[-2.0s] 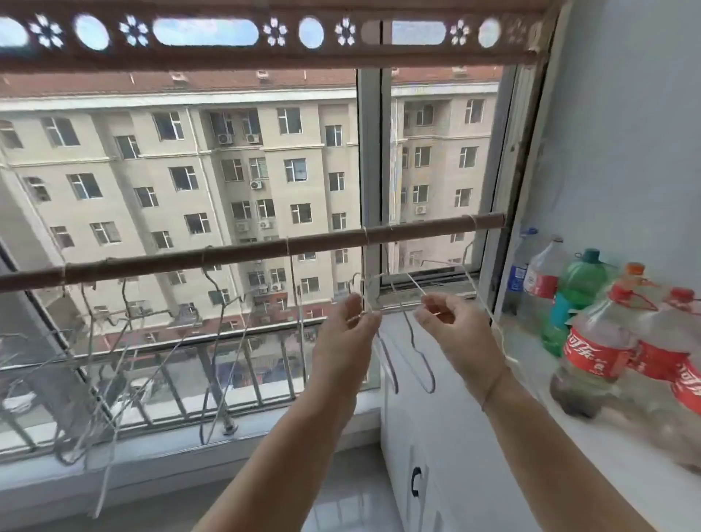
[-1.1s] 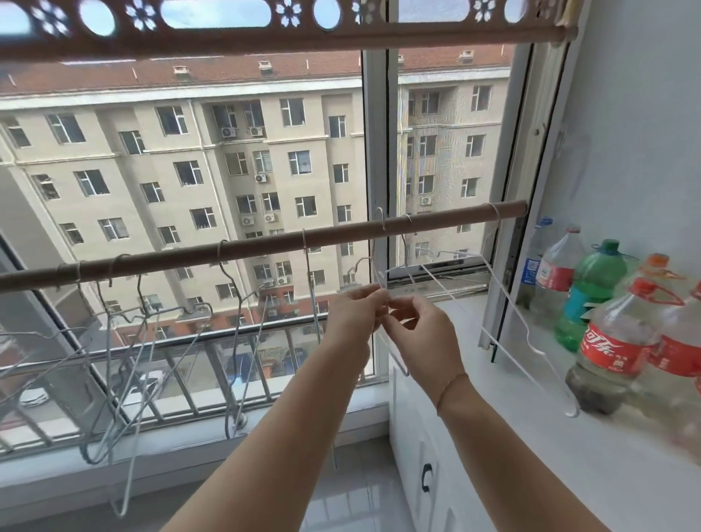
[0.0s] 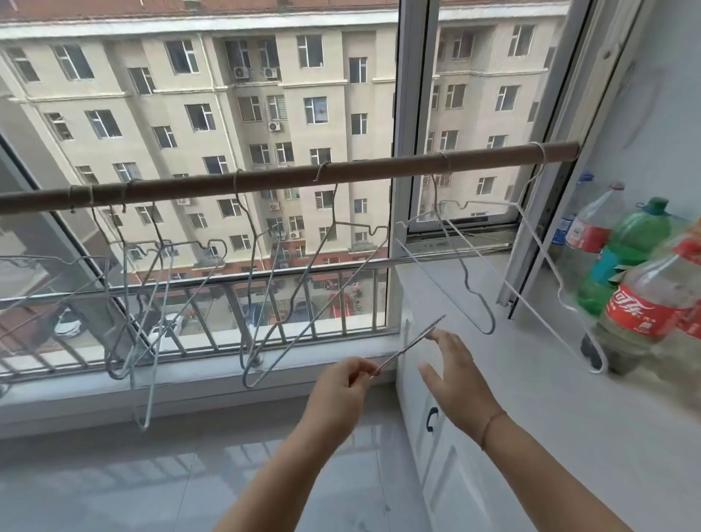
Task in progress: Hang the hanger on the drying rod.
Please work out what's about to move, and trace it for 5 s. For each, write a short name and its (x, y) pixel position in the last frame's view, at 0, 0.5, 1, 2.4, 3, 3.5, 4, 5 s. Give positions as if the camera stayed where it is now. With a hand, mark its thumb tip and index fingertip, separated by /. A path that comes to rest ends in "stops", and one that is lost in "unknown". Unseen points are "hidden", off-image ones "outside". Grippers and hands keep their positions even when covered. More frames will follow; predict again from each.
brownish wire hanger: (403, 349) (422, 411) (432, 371) (397, 255) (381, 277) (390, 258) stops
gray wire hanger: (455, 258) (455, 258) (455, 258) (455, 258) (455, 258) (465, 247) (456, 242) (459, 414)
left hand: (367, 372)/(385, 373) (377, 365)/(392, 370) (422, 333)/(431, 341) (402, 214)/(415, 222) (387, 249)/(401, 249) (388, 228)/(383, 220) (436, 229)/(439, 222) (453, 359)/(456, 364)
right hand: (421, 360)/(420, 332) (462, 414)/(464, 431) (436, 373)/(417, 377) (399, 252)/(375, 255) (460, 252)/(484, 234) (464, 261)/(450, 268) (456, 256)/(441, 266) (510, 408)/(502, 389)

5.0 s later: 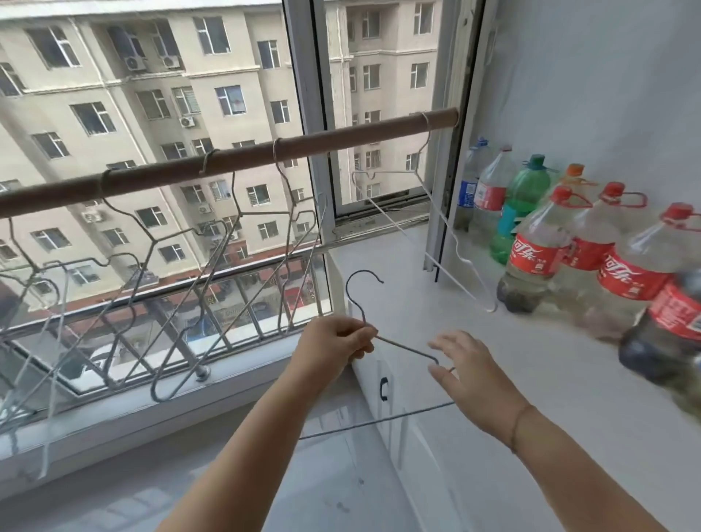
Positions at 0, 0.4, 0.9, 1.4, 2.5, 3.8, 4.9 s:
gray wire hanger: (378, 378) (384, 364) (390, 280) (376, 223) (353, 236) stops
pale blue-green wire hanger: (230, 285) (230, 285) (230, 285) (230, 285) (235, 287) (252, 441) (256, 405)
left hand: (373, 329)/(377, 333) (394, 320)/(390, 310) (393, 241)/(393, 240) (381, 210)/(389, 205) (221, 259)/(234, 264) (209, 450)/(223, 456) (256, 344)/(255, 331)
right hand: (430, 362)/(423, 347) (380, 394)/(380, 403) (397, 353)/(397, 370) (398, 268)/(387, 275) (181, 323)/(209, 315) (299, 417)/(297, 397) (247, 427)/(240, 421)

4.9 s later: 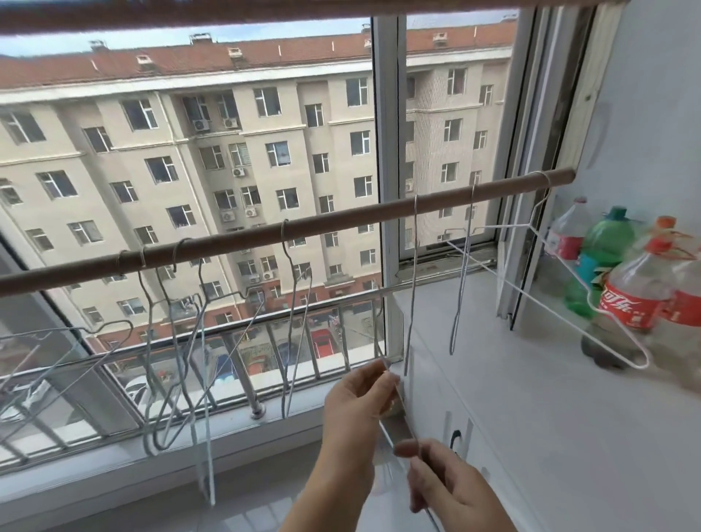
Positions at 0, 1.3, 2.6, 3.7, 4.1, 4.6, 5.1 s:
pale blue-green wire hanger: (392, 439) (329, 320) stops
gray metal wire hanger: (197, 351) (197, 351) (238, 332) (231, 329) (231, 311) (245, 399) (273, 499)
light blue wire hanger: (204, 395) (204, 395) (194, 348) (178, 388) (153, 359) stops
left hand: (396, 377)/(391, 364) (230, 323)/(226, 308) (205, 360)/(201, 344) (180, 324)/(159, 303) (224, 288)/(233, 286) (245, 372)/(251, 362) (255, 495)/(266, 493)
right hand: (405, 458)/(393, 452) (312, 366)/(298, 330) (227, 343)/(219, 340) (222, 338)/(217, 336) (218, 312)/(212, 311) (237, 409)/(230, 411) (315, 479)/(317, 447)

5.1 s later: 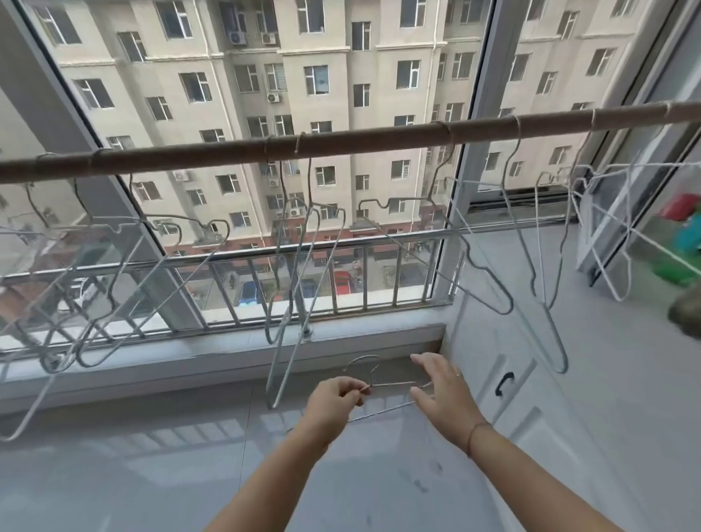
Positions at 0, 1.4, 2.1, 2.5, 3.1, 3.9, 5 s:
gray metal wire hanger: (378, 397) (406, 223) (354, 239) stops
light blue wire hanger: (305, 291) (305, 291) (305, 291) (322, 265) (329, 279) (333, 397) (330, 349)
left hand: (358, 392)/(373, 391) (401, 201)/(414, 219) (279, 217)/(279, 200) (328, 246)/(321, 234) (329, 277)/(338, 264) (287, 403)/(306, 401) (337, 345)/(345, 344)
right hand: (412, 388)/(409, 362) (399, 234)/(384, 230) (315, 305)/(323, 268) (313, 295)/(309, 291) (314, 302)/(308, 298) (386, 394)/(392, 358) (330, 380)/(311, 370)

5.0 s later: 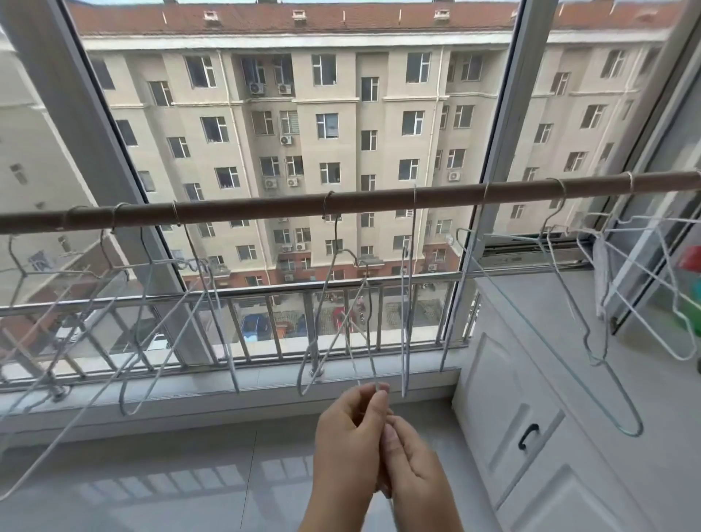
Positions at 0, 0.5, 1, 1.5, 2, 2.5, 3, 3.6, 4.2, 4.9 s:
light blue wire hanger: (372, 395) (393, 355) (384, 325) (383, 299) (379, 314) stops
dark wire hanger: (332, 307) (332, 307) (332, 307) (332, 307) (332, 307) (286, 292) (283, 308) (272, 433) (274, 484) (258, 288)
left hand: (384, 391)/(394, 391) (395, 322)/(413, 322) (384, 281)/(397, 281) (376, 273)/(393, 279) (305, 283)/(299, 272) (312, 262)/(324, 262) (309, 274)/(318, 276) (256, 423)/(270, 430) (227, 396)/(231, 387) (296, 282)/(301, 283)
right hand: (378, 429)/(357, 417) (385, 346)/(355, 346) (378, 307)/(350, 302) (373, 285)/(349, 299) (378, 314)/(394, 278) (289, 332)/(295, 305) (289, 335)/(290, 323) (324, 404)/(324, 366) (326, 462)/(305, 477) (293, 313)/(269, 313)

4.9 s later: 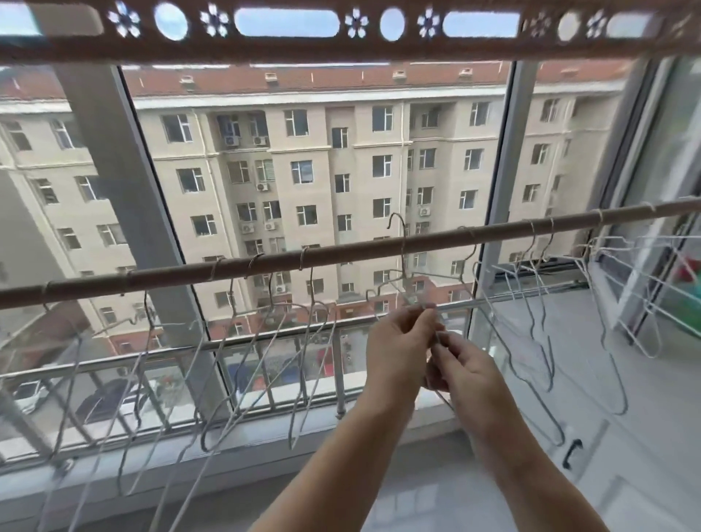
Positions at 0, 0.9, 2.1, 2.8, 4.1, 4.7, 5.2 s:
dark wire hanger: (422, 318) (383, 331) stops
silver wire hanger: (312, 351) (312, 351) (324, 359) (337, 508) (331, 341) (324, 338) (324, 338)
left hand: (436, 312)/(447, 312) (294, 325)/(299, 312) (326, 356)/(330, 349) (296, 473)/(307, 472) (340, 331)/(340, 318) (251, 339)/(254, 327) (274, 333)/(280, 339)
right hand: (431, 340)/(411, 341) (340, 388)/(342, 354) (322, 369)/(323, 371) (388, 497)/(380, 512) (339, 349)/(323, 355) (249, 385)/(262, 349) (273, 373)/(268, 391)

